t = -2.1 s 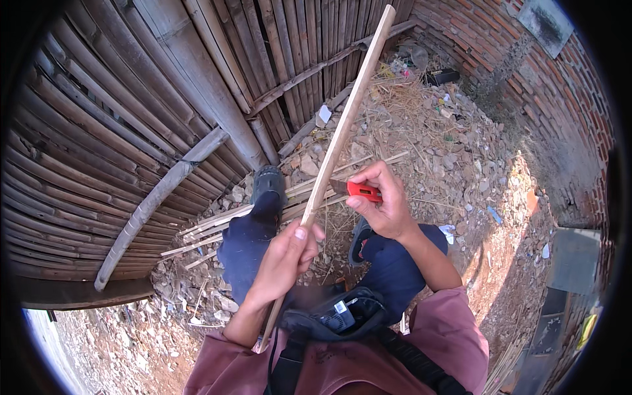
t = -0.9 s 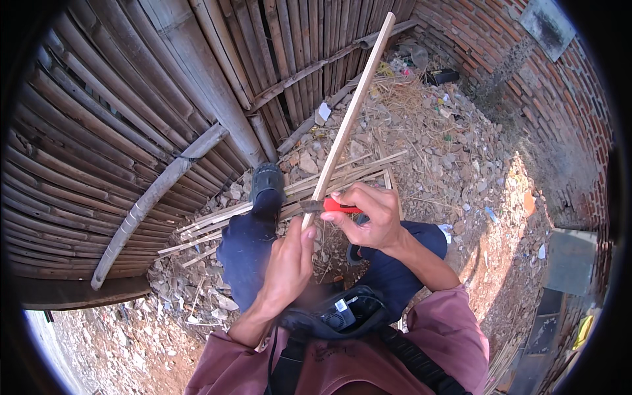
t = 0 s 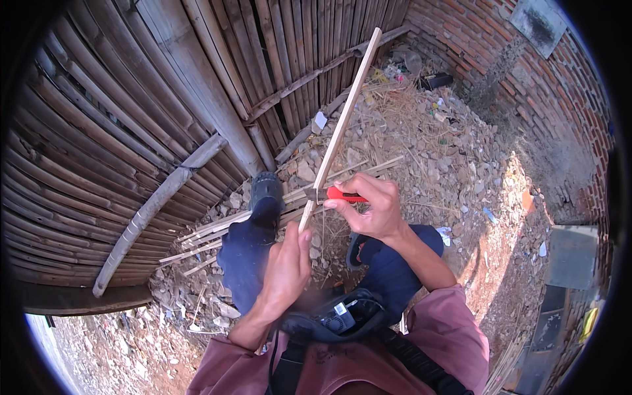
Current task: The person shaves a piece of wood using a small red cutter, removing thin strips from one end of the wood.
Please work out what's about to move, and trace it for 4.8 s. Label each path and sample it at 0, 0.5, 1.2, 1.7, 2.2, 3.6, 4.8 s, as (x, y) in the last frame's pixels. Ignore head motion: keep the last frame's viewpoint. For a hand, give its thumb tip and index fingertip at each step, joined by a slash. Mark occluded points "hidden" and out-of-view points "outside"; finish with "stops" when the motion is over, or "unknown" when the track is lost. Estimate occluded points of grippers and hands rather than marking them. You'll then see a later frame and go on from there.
long pale wooden strip: (320, 181) (331, 203) (314, 215) (329, 186) (335, 191) (344, 218) (344, 199)
red utility cutter: (344, 195) (390, 147) (442, 105) (410, 154) (348, 225) (411, 147) (361, 235)
left hand: (307, 232)/(302, 235) (312, 255)/(308, 260) (295, 276)/(297, 275) (308, 242)/(313, 233) (316, 248)/(326, 242) (312, 281)/(319, 278) (318, 265)/(326, 257)
right hand: (327, 202)/(341, 191) (375, 145)/(387, 146) (431, 102)/(443, 101) (413, 140)/(396, 129) (329, 239)/(342, 218) (398, 143)/(402, 144) (340, 248)/(355, 229)

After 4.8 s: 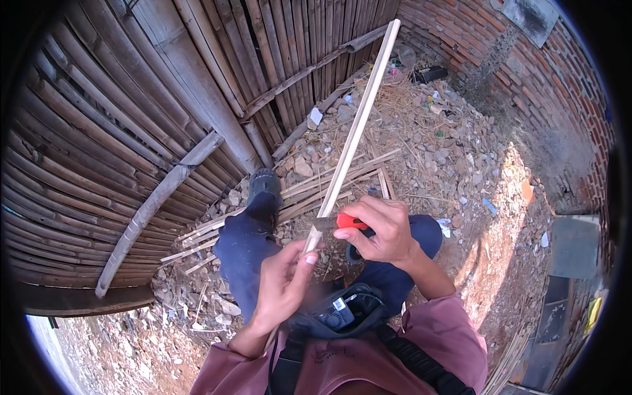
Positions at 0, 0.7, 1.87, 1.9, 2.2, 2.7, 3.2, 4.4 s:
long pale wooden strip: (335, 187) (329, 188) (333, 193) (333, 193) (332, 207) (323, 219) (330, 211) (336, 210)
red utility cutter: (352, 221) (356, 207) (343, 230) (343, 229) (370, 183) (420, 87) (368, 176) (368, 174)
left hand: (311, 253)/(319, 246) (312, 257)/(305, 243) (312, 266)/(304, 251) (312, 266)/(304, 251) (312, 277)/(304, 264) (303, 286)/(297, 275) (311, 266)/(307, 255) (361, 392)/(337, 393)
right hand: (331, 234)/(345, 216) (340, 215)/(351, 201) (325, 244)/(338, 224) (325, 243)/(338, 223) (353, 189)/(364, 179) (407, 75)/(407, 85) (359, 157)/(332, 157) (364, 156)/(350, 165)

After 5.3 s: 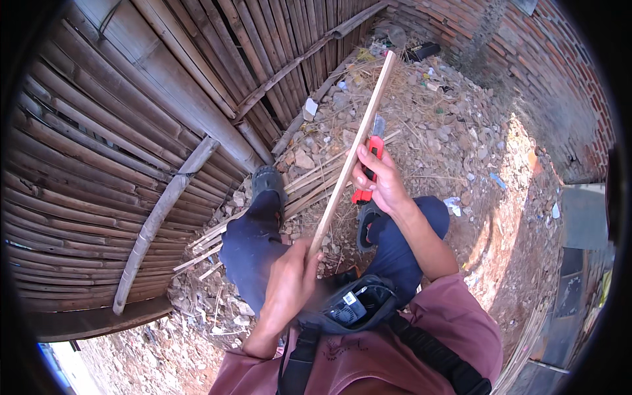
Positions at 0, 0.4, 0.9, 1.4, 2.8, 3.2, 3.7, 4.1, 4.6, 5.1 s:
long pale wooden strip: (335, 198) (326, 183) (320, 177) (321, 179) (322, 173) (324, 182) (321, 184) (310, 195) (317, 190) (321, 191)
red utility cutter: (371, 163) (367, 168) (336, 224) (334, 229) (338, 230) (334, 235) (334, 230) (408, 123) (330, 240) (332, 239)
left hand: (323, 257)/(313, 240) (313, 243)/(321, 233) (323, 239)/(317, 230) (315, 236)/(315, 238) (311, 248)/(311, 239) (309, 249)/(314, 242) (311, 250)/(307, 249) (296, 261)/(303, 263) (302, 251)/(319, 256) (308, 255)/(315, 253)
right hand: (360, 148)/(353, 155) (361, 165)/(342, 155) (321, 240)/(331, 218) (321, 241)/(328, 222) (325, 244)/(334, 224) (319, 249)/(329, 228) (319, 241)/(332, 222) (398, 121)/(402, 122) (319, 254)/(326, 233) (323, 249)/(327, 231)

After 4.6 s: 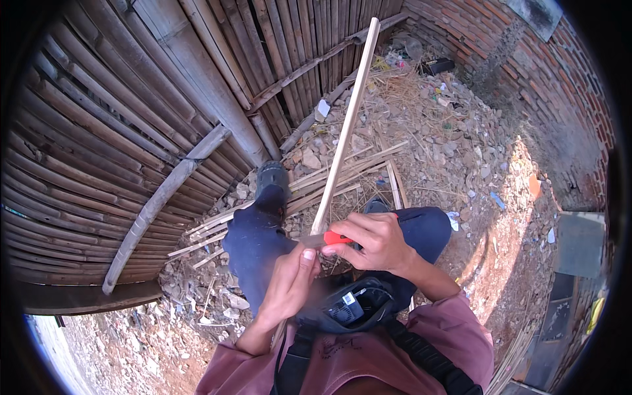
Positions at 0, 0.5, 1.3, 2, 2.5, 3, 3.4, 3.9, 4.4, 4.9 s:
long pale wooden strip: (330, 188) (333, 190) (329, 195) (330, 191) (318, 195) (323, 220) (316, 204) (330, 187) (338, 191) (325, 196)
red utility cutter: (338, 238) (340, 237) (343, 235) (341, 236) (344, 218) (430, 112) (400, 131) (346, 223) (362, 201) (356, 188)
left hand: (310, 246)/(324, 252) (315, 251)/(321, 250) (303, 249)/(322, 272) (312, 255)/(318, 264) (302, 254)/(307, 263) (302, 279)/(307, 289) (291, 262)/(307, 285) (310, 253)/(315, 266) (310, 262)/(310, 267) (308, 260)/(302, 263)
right hand: (326, 251)/(334, 231) (330, 246)/(335, 229) (330, 248)/(340, 227) (329, 245)/(340, 231) (327, 228)/(341, 213) (419, 99)/(419, 103) (399, 136)/(390, 139) (331, 236)/(343, 218) (348, 210)/(360, 197) (343, 198)/(355, 184)

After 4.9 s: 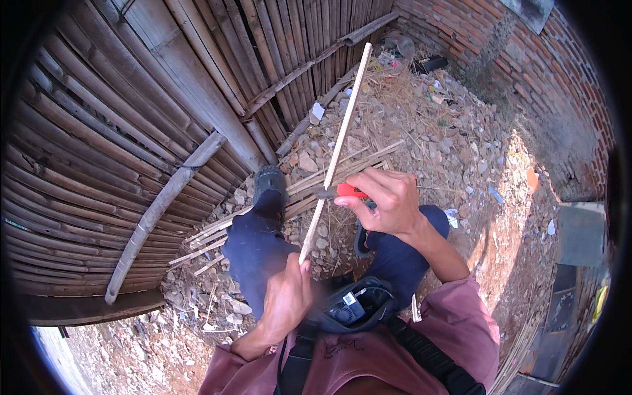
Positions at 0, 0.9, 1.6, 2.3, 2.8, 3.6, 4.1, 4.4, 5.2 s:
long pale wooden strip: (322, 199) (323, 206) (330, 209) (328, 217) (324, 221) (324, 196) (336, 190) (334, 190) (311, 207)
red utility cutter: (352, 191) (356, 192) (370, 179) (391, 112) (386, 99) (365, 179) (353, 212) (352, 209) (408, 129)
left hand: (307, 264)/(302, 267) (306, 268)/(312, 275) (310, 272)/(312, 279) (308, 278)/(308, 285) (306, 279)/(304, 287) (306, 262)/(316, 258) (319, 262)/(322, 253) (318, 261)/(317, 249) (301, 270)/(301, 257)
right hand: (339, 201)/(351, 186) (344, 203)/(351, 188) (353, 193)/(360, 179) (379, 113)/(384, 112) (377, 100)/(380, 98) (350, 188)/(357, 175) (337, 225)/(347, 207) (335, 220)/(350, 204) (402, 132)/(401, 135)

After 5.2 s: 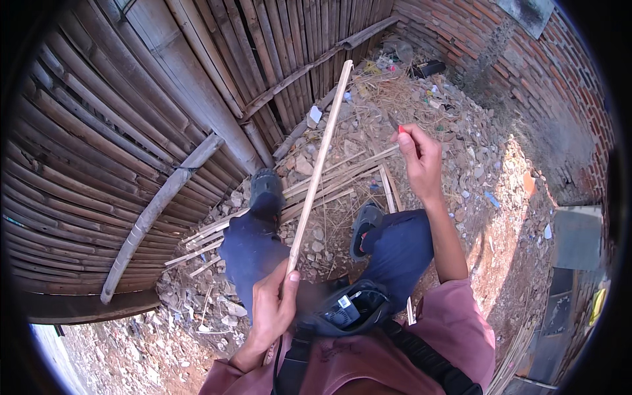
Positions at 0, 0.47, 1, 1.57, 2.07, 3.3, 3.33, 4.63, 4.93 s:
long pale wooden strip: (306, 209) (329, 197) (332, 195) (330, 193) (325, 191) (330, 198) stops
red utility cutter: (403, 133) (338, 238) (337, 249) (338, 245) (337, 236) (335, 247) stops
left hand: (296, 272)/(296, 259) (310, 268)/(306, 256) (322, 267)/(311, 244) (319, 261)/(311, 246) (309, 261)/(303, 247) (318, 261)/(312, 247) (318, 261)/(312, 248) (314, 264)/(312, 253) (314, 262)/(309, 263)
right hand: (397, 136)/(396, 139) (325, 252)/(336, 229) (324, 263)/(334, 242) (324, 257)/(336, 238) (338, 218)/(352, 206) (324, 261)/(331, 239) stops

